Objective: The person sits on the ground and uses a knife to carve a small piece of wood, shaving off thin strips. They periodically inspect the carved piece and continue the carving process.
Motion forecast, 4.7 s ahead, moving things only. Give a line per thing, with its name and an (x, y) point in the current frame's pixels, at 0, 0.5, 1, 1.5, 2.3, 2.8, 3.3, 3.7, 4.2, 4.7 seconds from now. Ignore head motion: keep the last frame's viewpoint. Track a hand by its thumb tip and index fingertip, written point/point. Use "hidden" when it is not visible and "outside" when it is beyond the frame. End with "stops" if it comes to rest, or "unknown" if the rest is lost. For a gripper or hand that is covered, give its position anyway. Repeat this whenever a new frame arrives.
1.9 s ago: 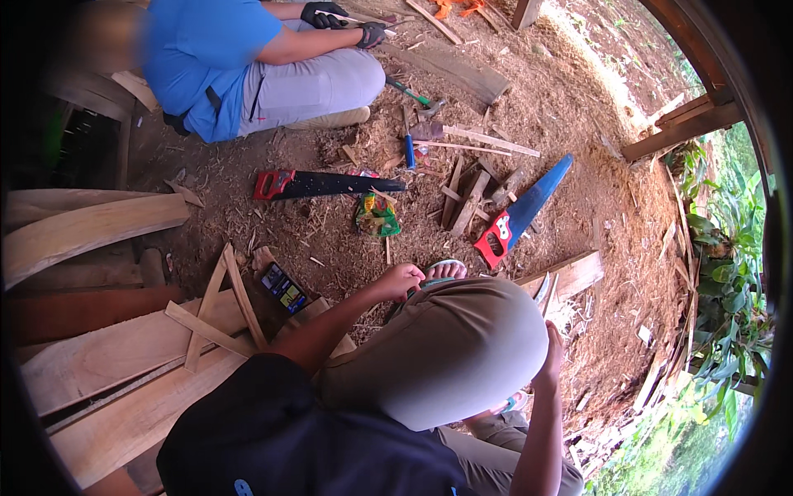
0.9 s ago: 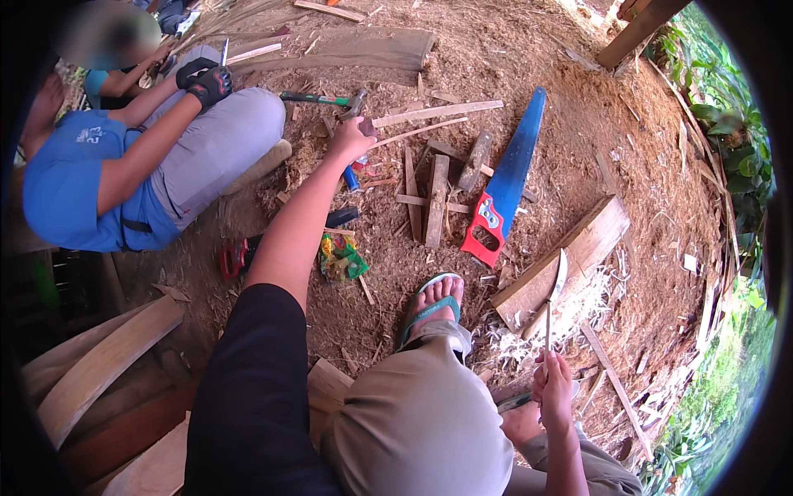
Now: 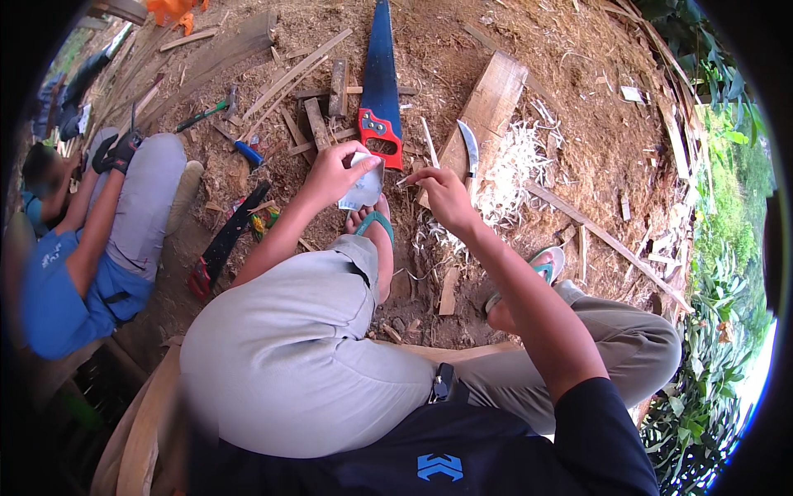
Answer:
thin wooden stick: (431, 146) (426, 153) (433, 146) (552, 65) (431, 168) (374, 130) (423, 157) (455, 169) (427, 182) (440, 181)
piece of maroon sandpaper: (362, 184) (392, 183) (403, 158) (521, 127) (465, 201) (466, 150) (484, 129) (441, 171) (437, 175) (468, 186)
curved knife with wooden handle: (472, 164) (472, 164) (472, 164) (472, 164) (472, 164) (471, 164) (485, 124) (492, 140) stops
left hand: (373, 160)/(366, 159) (403, 189)/(404, 176) (371, 157)/(387, 178) (276, 91)/(307, 113) (414, 154)/(414, 171) (352, 156)/(353, 172) (394, 175)/(393, 185) (421, 183)/(412, 186) (423, 187)/(421, 184) (429, 187)/(432, 180)
right hand: (426, 174)/(415, 176) (412, 169)/(403, 176) (429, 164)/(416, 174) (570, 102)/(537, 112) (459, 182)/(460, 192) (469, 174)/(475, 176) (496, 150)/(500, 149) (449, 198)/(448, 190) (444, 184)/(434, 170) (471, 171)/(448, 174)

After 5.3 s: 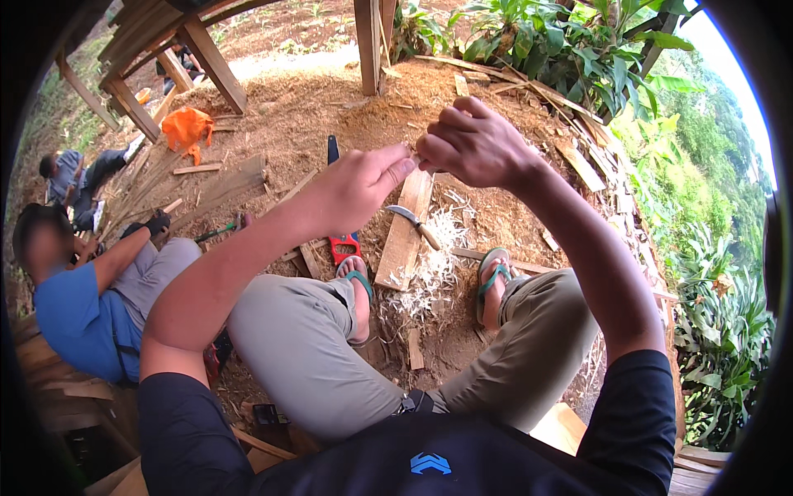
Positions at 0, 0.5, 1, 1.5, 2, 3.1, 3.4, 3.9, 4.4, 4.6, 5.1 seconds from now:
thin wooden stick: (415, 159) (322, 136) (437, 109) (421, 79) (427, 107) (424, 148) (434, 174) (431, 174) (405, 141) (427, 169) (426, 171)
piece of maroon sandpaper: (428, 161) (547, 76) (406, 146) (400, 109) (408, 108) (416, 171) (440, 141) (435, 136) (402, 163) (441, 123) (434, 136)
left hand: (411, 165)/(398, 173) (291, 174)/(299, 197) (425, 177)/(432, 173) (409, 136)/(422, 158) (416, 158)/(427, 186) (410, 185)/(421, 211) (426, 198)/(430, 223) (427, 198)/(427, 228) (400, 180)/(409, 202) (416, 201)/(416, 229) (415, 201)/(424, 228)
right hand: (426, 163)/(433, 148) (570, 66)/(548, 70) (436, 126)/(403, 141) (423, 76)/(401, 94) (440, 94)/(414, 99) (421, 156)/(407, 169) (447, 133)/(431, 144) (443, 126)/(426, 140) (404, 146)/(394, 159) (437, 122)/(427, 120) (436, 121)/(421, 130)

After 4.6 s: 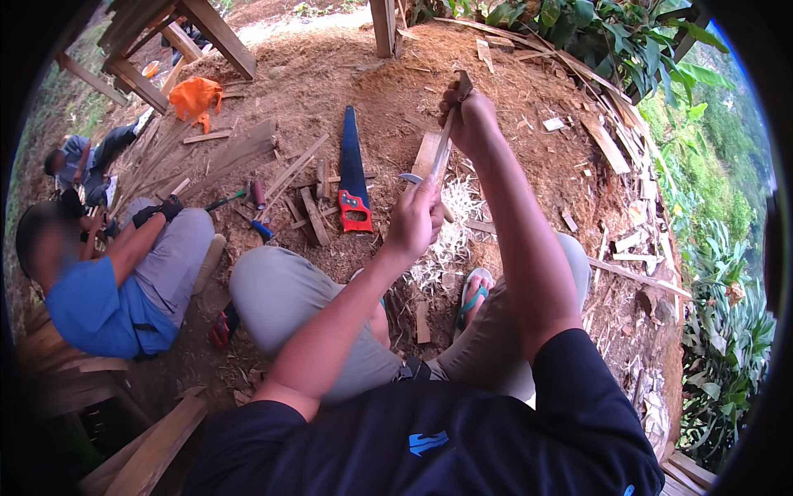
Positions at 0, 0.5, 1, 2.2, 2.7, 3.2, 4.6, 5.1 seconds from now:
thin wooden stick: (444, 141) (443, 143) (445, 145) (425, 137) (433, 150) (430, 140) (447, 144) (460, 156)
piece of maroon sandpaper: (462, 91) (454, 104) (452, 115) (428, 112) (436, 123) (433, 120) (449, 128) (469, 102)
left hand: (430, 175)/(429, 206) (430, 175)/(438, 205) (432, 170)/(432, 201) (417, 154)/(425, 184) (423, 168)/(431, 197) (428, 158)/(433, 187) (436, 166)/(442, 190) (452, 185)/(451, 208)
right hand: (458, 89)/(448, 87) (457, 88)/(440, 98) (464, 94)/(444, 110) (430, 101)/(417, 107) (447, 103)/(429, 116) (444, 101)/(430, 117) (459, 113)/(445, 120) (477, 88)/(459, 105)

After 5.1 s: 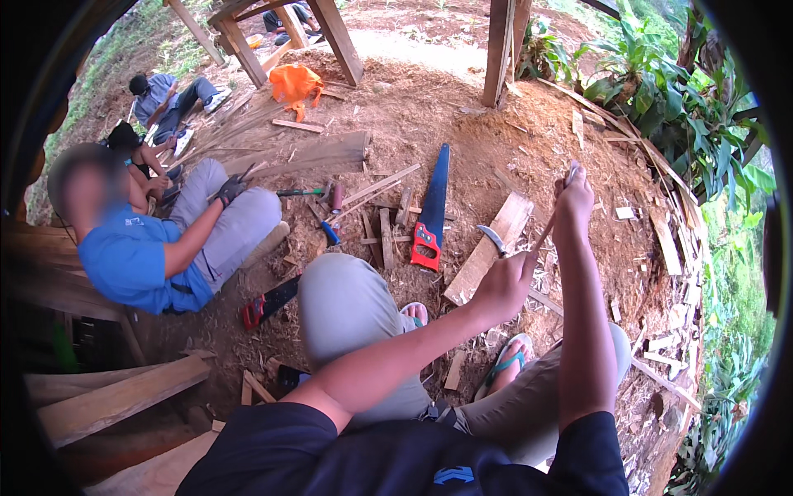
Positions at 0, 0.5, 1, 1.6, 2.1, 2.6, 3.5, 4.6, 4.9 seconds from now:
thin wooden stick: (548, 228) (544, 227) (538, 227) (537, 230) (542, 218) (547, 187) (540, 208) (540, 225) (542, 228)
piece of maroon sandpaper: (567, 180) (557, 192) (549, 197) (553, 180) (547, 195) (533, 197) (542, 192) (547, 188) (556, 183)
left hand: (534, 253)/(525, 274) (533, 246)/(527, 269) (531, 245)/(526, 268) (531, 242)/(529, 261) (532, 241)/(530, 268) (523, 225)/(524, 253) (528, 238)/(526, 266) (533, 246)/(529, 270) (534, 249)/(529, 272)
right hand: (577, 169)/(558, 180) (574, 176)/(553, 176) (564, 181)/(545, 189) (564, 175)/(543, 180) (561, 182)/(540, 189) (554, 184)/(533, 192) (553, 181)/(536, 192) (565, 176)/(549, 189) (565, 174)/(549, 185)

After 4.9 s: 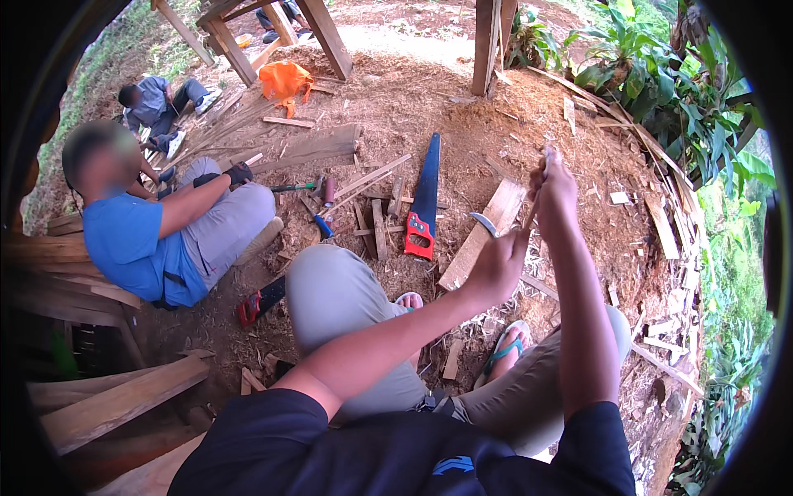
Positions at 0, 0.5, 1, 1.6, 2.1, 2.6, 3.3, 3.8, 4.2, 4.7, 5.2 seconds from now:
thin wooden stick: (533, 211) (526, 165) (528, 169) (524, 185) (518, 214) (529, 219) (541, 215) (532, 173) (528, 216) (530, 189) (532, 196)
piece of maroon sandpaper: (545, 165) (515, 184) (509, 181) (513, 188) (521, 181) (545, 159) (558, 159) (520, 175) (538, 168) (519, 184) (524, 180)
left hand: (525, 232)/(521, 256) (510, 212)/(519, 233) (507, 217)/(516, 235) (514, 229)/(512, 247) (513, 232)/(517, 263) (522, 227)/(524, 258) (528, 235)/(521, 265) (518, 219)/(516, 247) (522, 233)/(516, 261) (515, 227)/(510, 254) (519, 233)/(512, 257)
right hand: (554, 156)/(538, 167) (527, 171)/(508, 169) (512, 173)/(503, 168) (526, 164)/(511, 180) (539, 161)/(522, 174) (560, 143)/(545, 159) (570, 145)/(555, 161) (534, 151)/(519, 169) (552, 152)/(536, 166) (536, 163)/(521, 180) (542, 161)/(523, 175)

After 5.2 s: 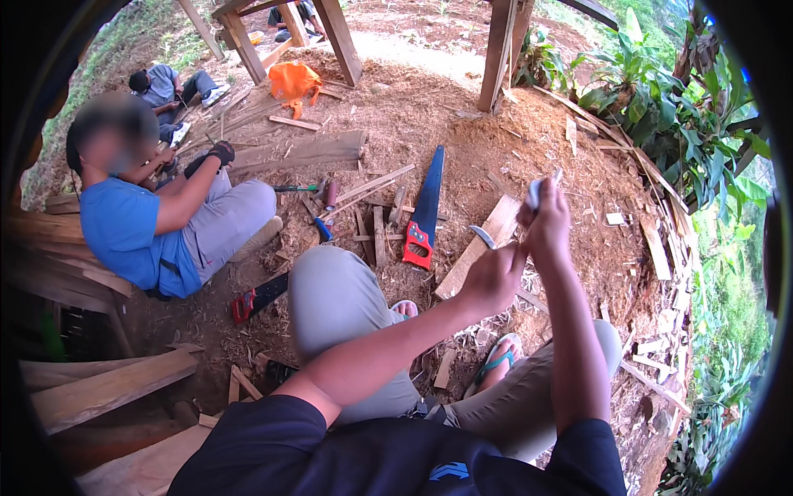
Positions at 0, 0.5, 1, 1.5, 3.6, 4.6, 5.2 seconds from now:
thin wooden stick: (539, 211) (539, 231) (537, 232) (539, 232) (532, 221) (531, 197) (524, 217)
piece of maroon sandpaper: (533, 196) (545, 188) (550, 176) (554, 180) (544, 179) (545, 183) (540, 189)
left hand: (525, 245)/(516, 269) (530, 246)/(521, 270) (526, 250)/(516, 271) (526, 245)/(516, 263) (524, 237)/(514, 258) (509, 233)/(498, 263) (510, 238)/(497, 255)
right hand: (551, 179)/(532, 190) (560, 170)/(541, 180) (563, 162)/(543, 170) (561, 171)/(542, 180) (562, 166)/(541, 175) (571, 174)/(546, 170) (558, 178)/(537, 175)

